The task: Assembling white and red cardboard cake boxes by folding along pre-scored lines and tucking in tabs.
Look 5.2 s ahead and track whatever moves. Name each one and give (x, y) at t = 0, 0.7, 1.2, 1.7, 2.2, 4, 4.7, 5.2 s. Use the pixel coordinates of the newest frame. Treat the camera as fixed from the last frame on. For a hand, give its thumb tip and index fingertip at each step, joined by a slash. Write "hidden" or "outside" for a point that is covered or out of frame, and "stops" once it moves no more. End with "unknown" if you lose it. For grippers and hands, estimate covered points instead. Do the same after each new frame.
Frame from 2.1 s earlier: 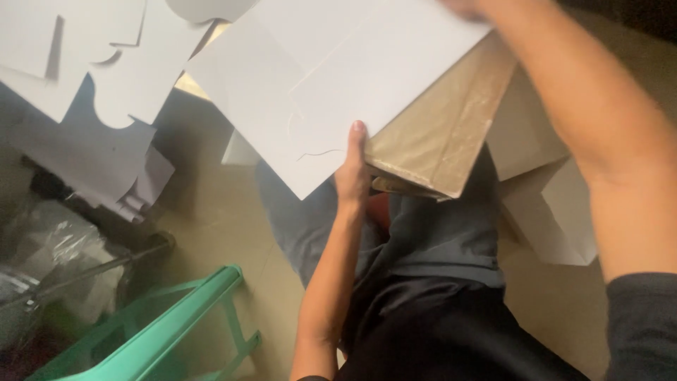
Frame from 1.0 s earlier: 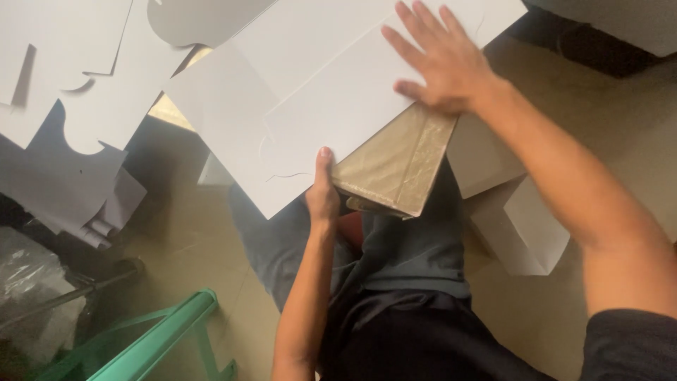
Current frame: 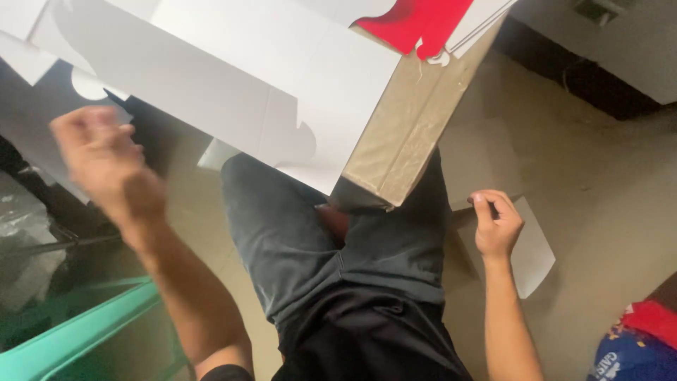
white die-cut cardboard cake box blank: (259, 69) (272, 71) (281, 59) (289, 70) (305, 87) (305, 78) (298, 66) (306, 64)
left hand: (100, 120)/(110, 120) (239, 166)/(203, 150) (197, 119)/(173, 102) (270, 187)/(271, 170) (237, 174)/(233, 158) (375, 170)/(337, 119) (395, 194)/(355, 137) (160, 199)/(179, 196)
right hand: (475, 196)/(473, 198) (457, 181)/(455, 180) (327, 214)/(321, 140) (292, 261)/(253, 201) (359, 197)/(330, 161) (347, 53)/(361, 55) (319, 111)/(332, 41) (306, 91)/(305, 30)

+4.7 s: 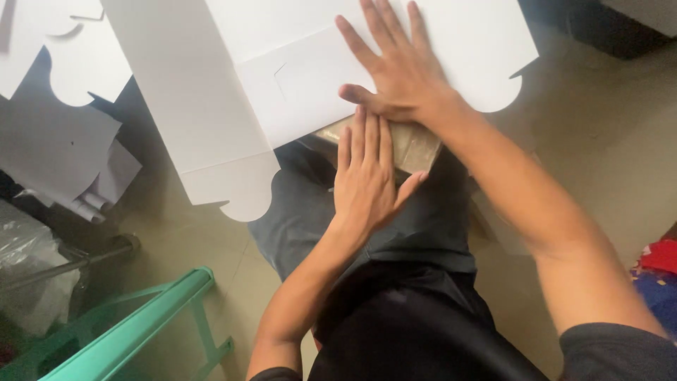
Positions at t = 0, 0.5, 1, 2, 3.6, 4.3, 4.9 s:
white die-cut cardboard cake box blank: (312, 48) (319, 44) (305, 51) (327, 36) (329, 47) (333, 60) (338, 65)
left hand: (425, 171)/(378, 116) (185, 204)/(203, 199) (231, 180)/(223, 167) (216, 181)/(153, 135) (363, 195)/(347, 118) (256, 194)/(224, 178) (279, 196)/(297, 208)
right hand: (338, 93)/(342, 17) (323, 74)/(313, 8) (333, 44)/(347, 19) outside (400, 66)/(423, 28) (386, 128)/(372, 53) (268, 150)/(241, 71)

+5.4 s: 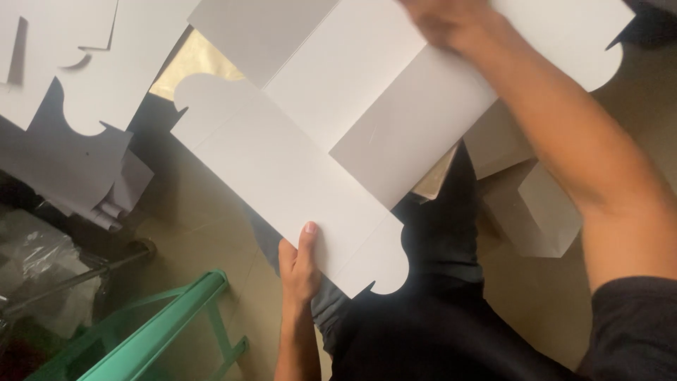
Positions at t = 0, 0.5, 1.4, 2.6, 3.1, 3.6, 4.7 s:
white die-cut cardboard cake box blank: (349, 74) (360, 65) hidden (323, 80) (334, 76) (361, 81) (337, 97)
right hand: (375, 13)/(393, 10) (400, 167)/(395, 86) (503, 171)/(496, 134) (352, 102)/(341, 40) (413, 60)/(421, 43) (486, 88)/(511, 47) (411, 169)/(401, 97)

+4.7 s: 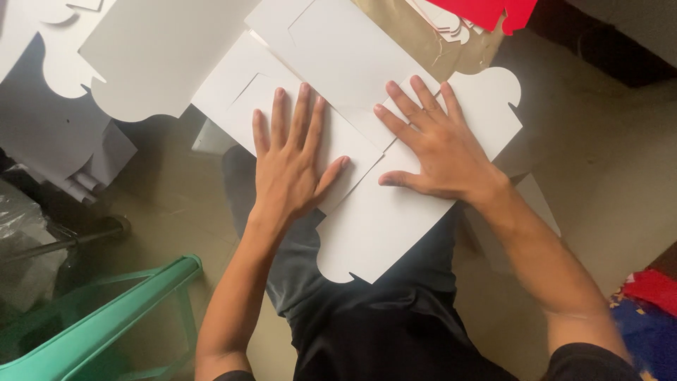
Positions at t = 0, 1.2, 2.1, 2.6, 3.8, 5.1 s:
white die-cut cardboard cake box blank: (312, 101) (326, 71) (322, 61) (316, 62) (322, 55) (288, 100)
left hand: (344, 158)/(314, 98) (314, 187)/(360, 156) (389, 202)/(391, 130) (400, 134)/(395, 104) (409, 168)/(398, 150) (288, 203)/(300, 209)
right hand: (378, 182)/(376, 108) (428, 130)/(435, 55) (438, 161)/(427, 146) (449, 131)/(462, 140) (438, 141)/(440, 164) (491, 133)/(487, 126)

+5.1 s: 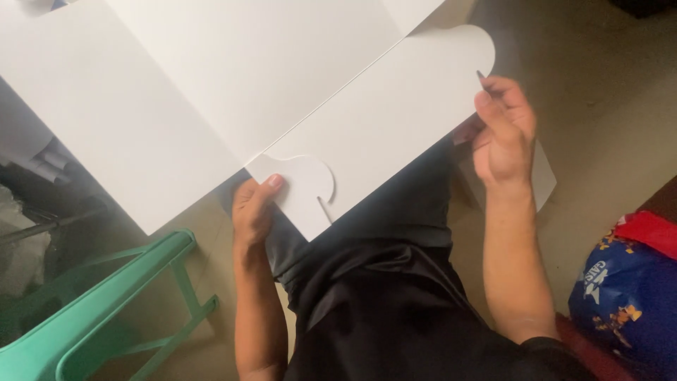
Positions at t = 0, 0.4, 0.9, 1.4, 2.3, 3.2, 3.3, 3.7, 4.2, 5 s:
white die-cut cardboard cake box blank: (264, 69) (255, 58) (259, 56) (268, 55) (283, 55) (283, 55) (279, 52) (309, 49) (314, 57) (321, 55)
left hand: (272, 180)/(285, 186) (253, 146)/(269, 148) (261, 132)/(275, 140) (373, 111)/(355, 114) (415, 72)/(444, 7) (378, 58)/(414, 47) (365, 55)/(406, 43) (295, 246)/(279, 241) (283, 160)/(289, 151) (250, 120)/(261, 145)
right hand: (478, 98)/(474, 91) (448, 106)/(464, 76) (461, 87)/(459, 46) (458, 83)/(458, 57) (467, 127)/(471, 99) (418, 126)/(422, 93) (407, 117)/(413, 87) (431, 104)/(450, 100) (429, 95)/(413, 105) (422, 98)/(411, 113)

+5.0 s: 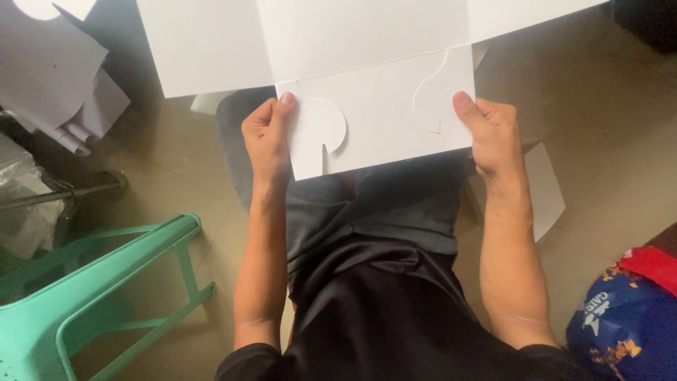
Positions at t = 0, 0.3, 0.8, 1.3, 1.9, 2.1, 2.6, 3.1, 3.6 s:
white die-cut cardboard cake box blank: (365, 42) (361, 44) (345, 44) (398, 42) (452, 60) (449, 60) (466, 66) (475, 60) (482, 62)
left hand: (284, 99)/(292, 126) (309, 147)/(321, 163) (317, 174)/(333, 188) (399, 223)/(392, 220) (294, 151)/(305, 118) (271, 155)/(317, 112) (297, 142)/(335, 111) (303, 114)/(319, 92) (316, 53)/outside
right hand: (460, 97)/(445, 111) (459, 94)/(446, 112) (479, 112)/(447, 107) (459, 170)/(463, 129) (614, 93)/(651, 64) (626, 90)/outside (445, 112)/(450, 68) (354, 131)/(356, 92) (361, 76)/(375, 25)

